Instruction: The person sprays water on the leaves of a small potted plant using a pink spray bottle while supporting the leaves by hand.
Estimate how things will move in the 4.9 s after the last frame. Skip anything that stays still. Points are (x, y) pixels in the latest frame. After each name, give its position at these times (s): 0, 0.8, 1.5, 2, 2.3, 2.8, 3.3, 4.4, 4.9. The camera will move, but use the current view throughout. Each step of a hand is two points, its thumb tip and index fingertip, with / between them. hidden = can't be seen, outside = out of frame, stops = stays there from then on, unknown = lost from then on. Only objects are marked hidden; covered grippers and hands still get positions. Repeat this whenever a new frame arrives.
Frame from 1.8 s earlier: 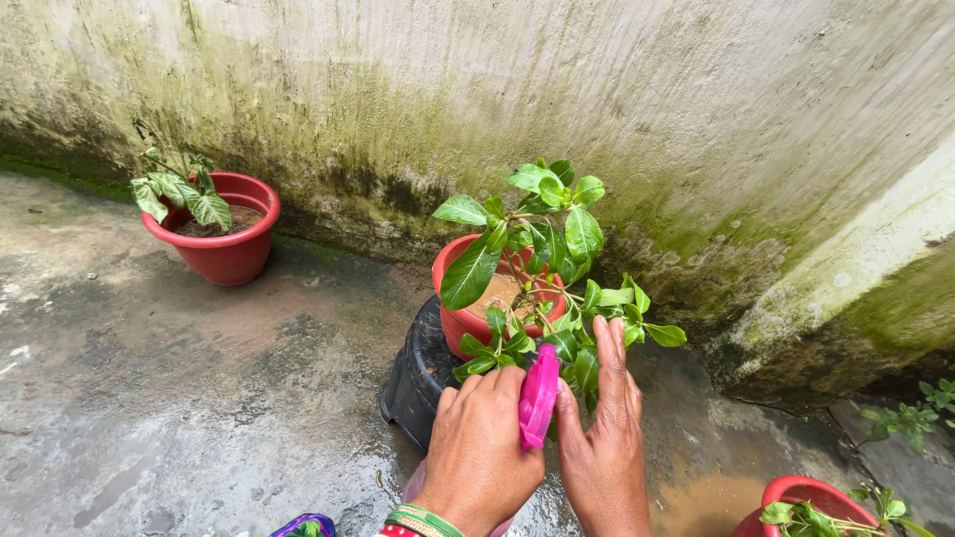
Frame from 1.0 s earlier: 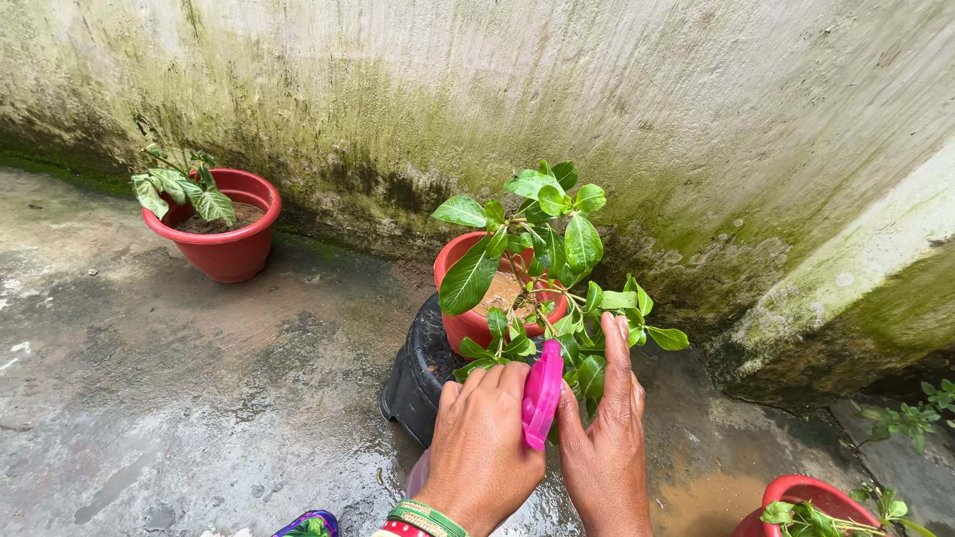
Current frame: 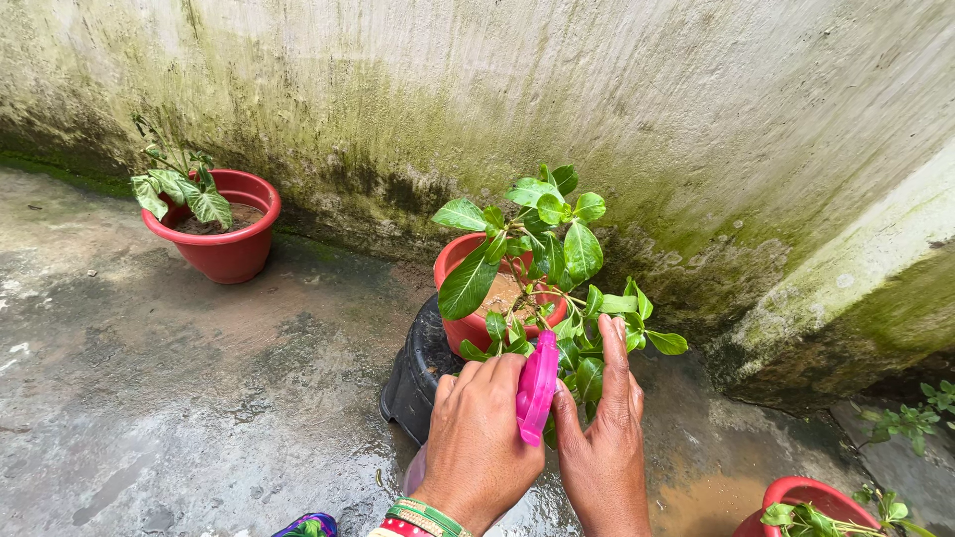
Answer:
pink spray bottle: (533, 403) (530, 392) (529, 389) (530, 395) (531, 399) (545, 397) (533, 382) (533, 382) (525, 379)
left hand: (538, 410)/(529, 366) (535, 400)/(525, 341) (542, 393)/(527, 342) (541, 394)/(527, 336) (541, 395)/(533, 345) (549, 396)/(542, 338) (538, 385)/(530, 337) (538, 386)/(526, 324) (528, 387)/(517, 335)
right hand: (554, 389)/(610, 321) (561, 352)/(596, 285) (546, 374)/(580, 306) (558, 365)/(589, 297) (544, 353)/(570, 287) (573, 300)/(615, 244) (622, 277)/(574, 274) (653, 297)/(587, 289) (634, 296)/(571, 290)

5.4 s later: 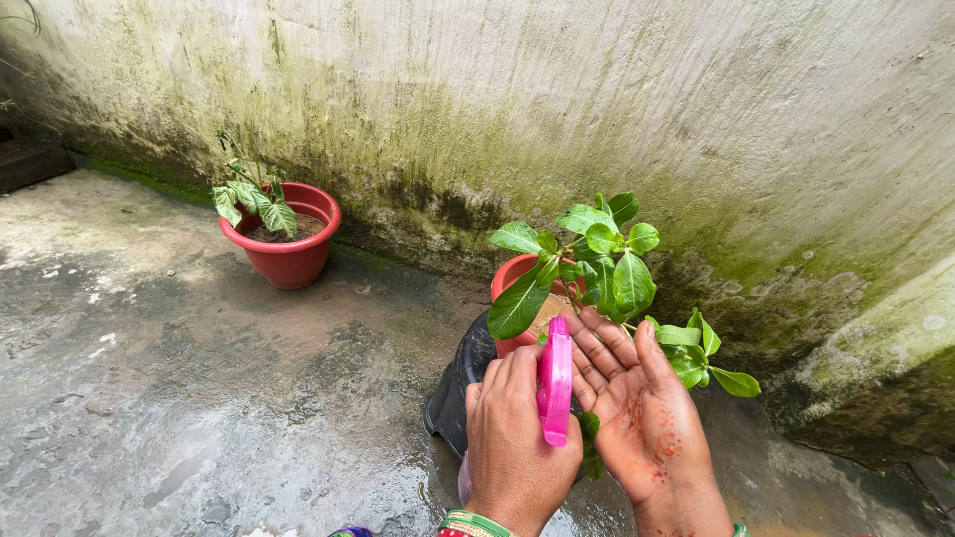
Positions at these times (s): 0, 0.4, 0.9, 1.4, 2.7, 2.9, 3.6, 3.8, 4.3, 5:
pink spray bottle: (554, 392) (530, 385) (555, 396) (525, 383) (532, 389) (536, 382) (578, 417) (595, 433) (595, 418) (704, 433)
left hand: (564, 400)/(551, 354) (546, 393)/(528, 344) (566, 412)/(554, 363) (548, 388)/(528, 357) (549, 399)/(534, 355) (551, 390)/(540, 347) (586, 433)/(582, 376) (597, 450)/(599, 394) (633, 415)/(621, 365) (790, 481)/(707, 331)
right hand: (653, 323)/(583, 315) (597, 299)/(523, 294) (648, 304)/(561, 295) (625, 307)/(552, 291) (632, 303)/(558, 285) (632, 303)/(557, 287) (702, 349)/(627, 330) (732, 359)/(658, 343) (664, 441)/(654, 417) (658, 462)/(699, 357)

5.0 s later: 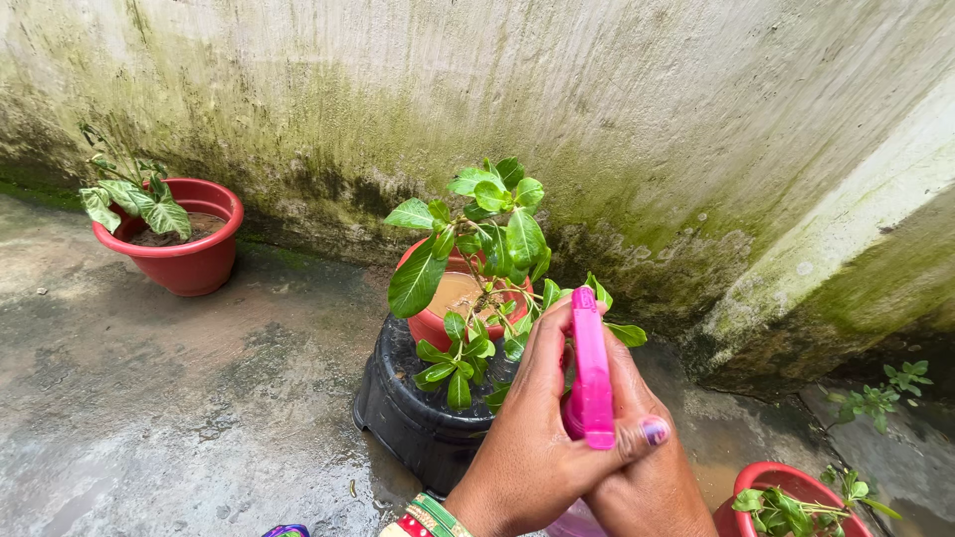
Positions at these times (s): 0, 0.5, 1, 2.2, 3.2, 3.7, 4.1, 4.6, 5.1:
pink spray bottle: (591, 394) (676, 423) (628, 436) (641, 467) (637, 451) (646, 450) (649, 453) (645, 450) (639, 448)
left hand: (657, 427)/(584, 296) (503, 351)/(516, 345) (527, 367)/(532, 344) (482, 334)/(514, 306) (465, 324)/(505, 312) (460, 320)/(505, 306) (454, 319)/(500, 304) (449, 320)/(496, 307) (466, 324)/(515, 316)
right hand: (558, 428)/(588, 323) (624, 450)/(630, 335) (577, 456)/(581, 391) (589, 514)/(580, 417) (581, 489)/(573, 388) (598, 487)/(591, 390) (609, 495)/(596, 425) (596, 492)/(584, 403) (583, 481)/(583, 380)

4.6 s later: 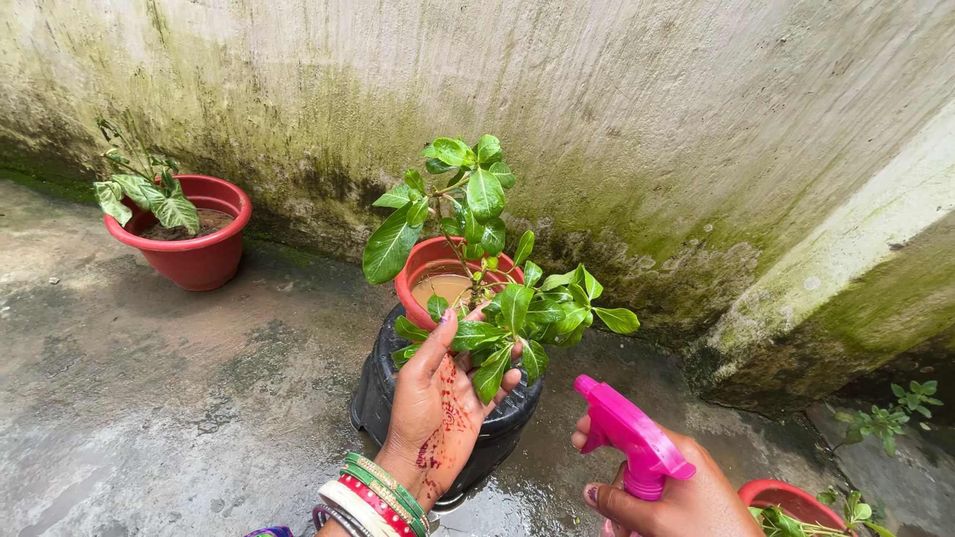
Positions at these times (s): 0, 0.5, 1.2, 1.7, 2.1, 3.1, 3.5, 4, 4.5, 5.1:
pink spray bottle: (640, 455) (633, 452) (622, 463) (613, 472) (614, 482) (599, 473) stops
left hand: (445, 316)/(493, 305) (461, 320)/(512, 314) (455, 314)/(505, 308) stops
right hand: (589, 496)/(580, 405) (576, 484)/(579, 382) (570, 490)/(565, 423) (560, 490)/(553, 438) (560, 506)/(552, 442) (546, 481)/(550, 412) (551, 476)/(550, 412) (553, 467)/(555, 419) (551, 471)/(554, 425) (556, 464)/(556, 421)

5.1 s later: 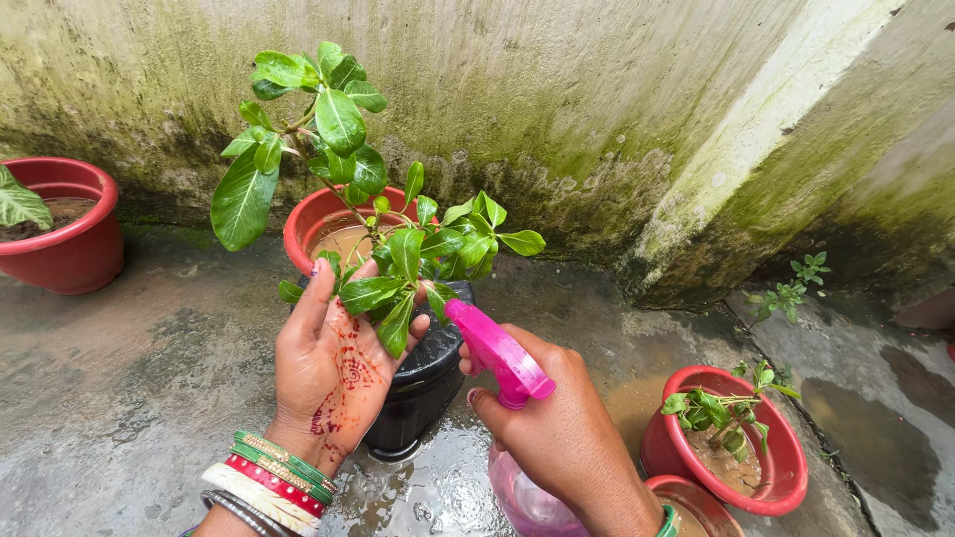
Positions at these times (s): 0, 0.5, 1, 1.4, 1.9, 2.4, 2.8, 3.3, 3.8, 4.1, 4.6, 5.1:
pink spray bottle: (515, 389) (516, 387) (517, 385) (550, 372) (545, 371) (546, 371) (549, 369) (533, 377) stops
left hand: (316, 262)/(393, 250) (316, 262)/(393, 251) (345, 268)/(416, 265) (363, 277)/(421, 270) (362, 277)/(404, 265) (368, 279)/(402, 268) (371, 280)/(394, 264) (374, 279)/(400, 270) (372, 283)/(400, 271) (373, 280)/(401, 273) (383, 286)/(406, 276) (380, 283)/(402, 273)
right hand: (470, 396)/(466, 354) (470, 394)/(469, 343) (469, 392)/(471, 342) (506, 375)/(507, 332) (491, 368)/(495, 329) (499, 368)/(501, 338) (493, 374)/(492, 326) (482, 377)/(481, 334) (492, 368)/(491, 333) (494, 373)/(489, 350) (488, 366)/(495, 338) (489, 372)/(492, 340)

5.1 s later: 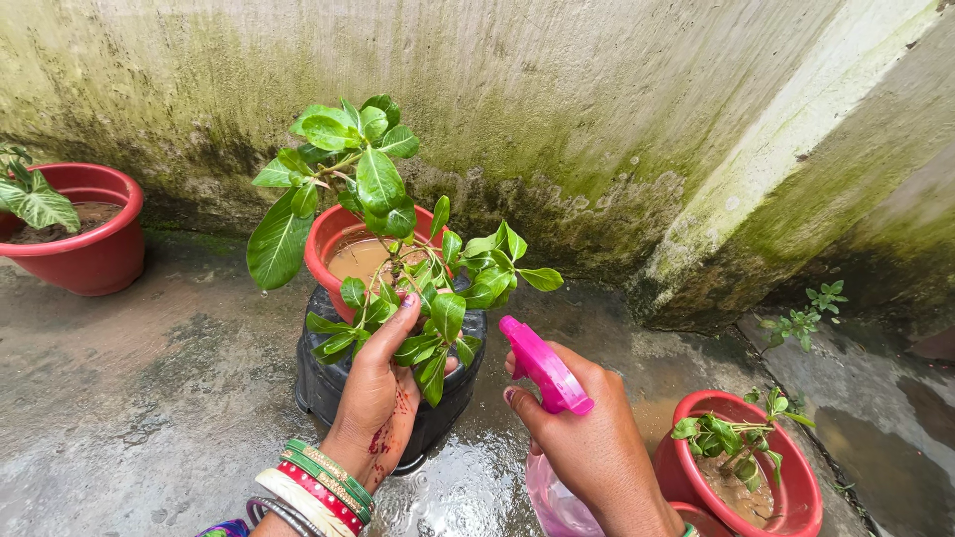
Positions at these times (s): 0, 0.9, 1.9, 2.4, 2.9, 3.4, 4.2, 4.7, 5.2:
pink spray bottle: (557, 400) (551, 402) (522, 425) (538, 388) (478, 408) (482, 399) (469, 412) stops
left hand: (405, 302)/(425, 292) (410, 306)/(436, 296) (433, 330)/(448, 299) (371, 332)/(325, 325) (345, 296)/(378, 280) (351, 306)/(378, 301) (311, 300)/(355, 291) stops
right hand: (508, 394)/(511, 361) (509, 397)/(509, 380) (472, 443)/(470, 388) (495, 384)/(501, 361) (434, 424)/(443, 378) (451, 401)/(452, 367) (428, 425)/(435, 378) (437, 411)/(440, 370) (448, 405)/(449, 370)

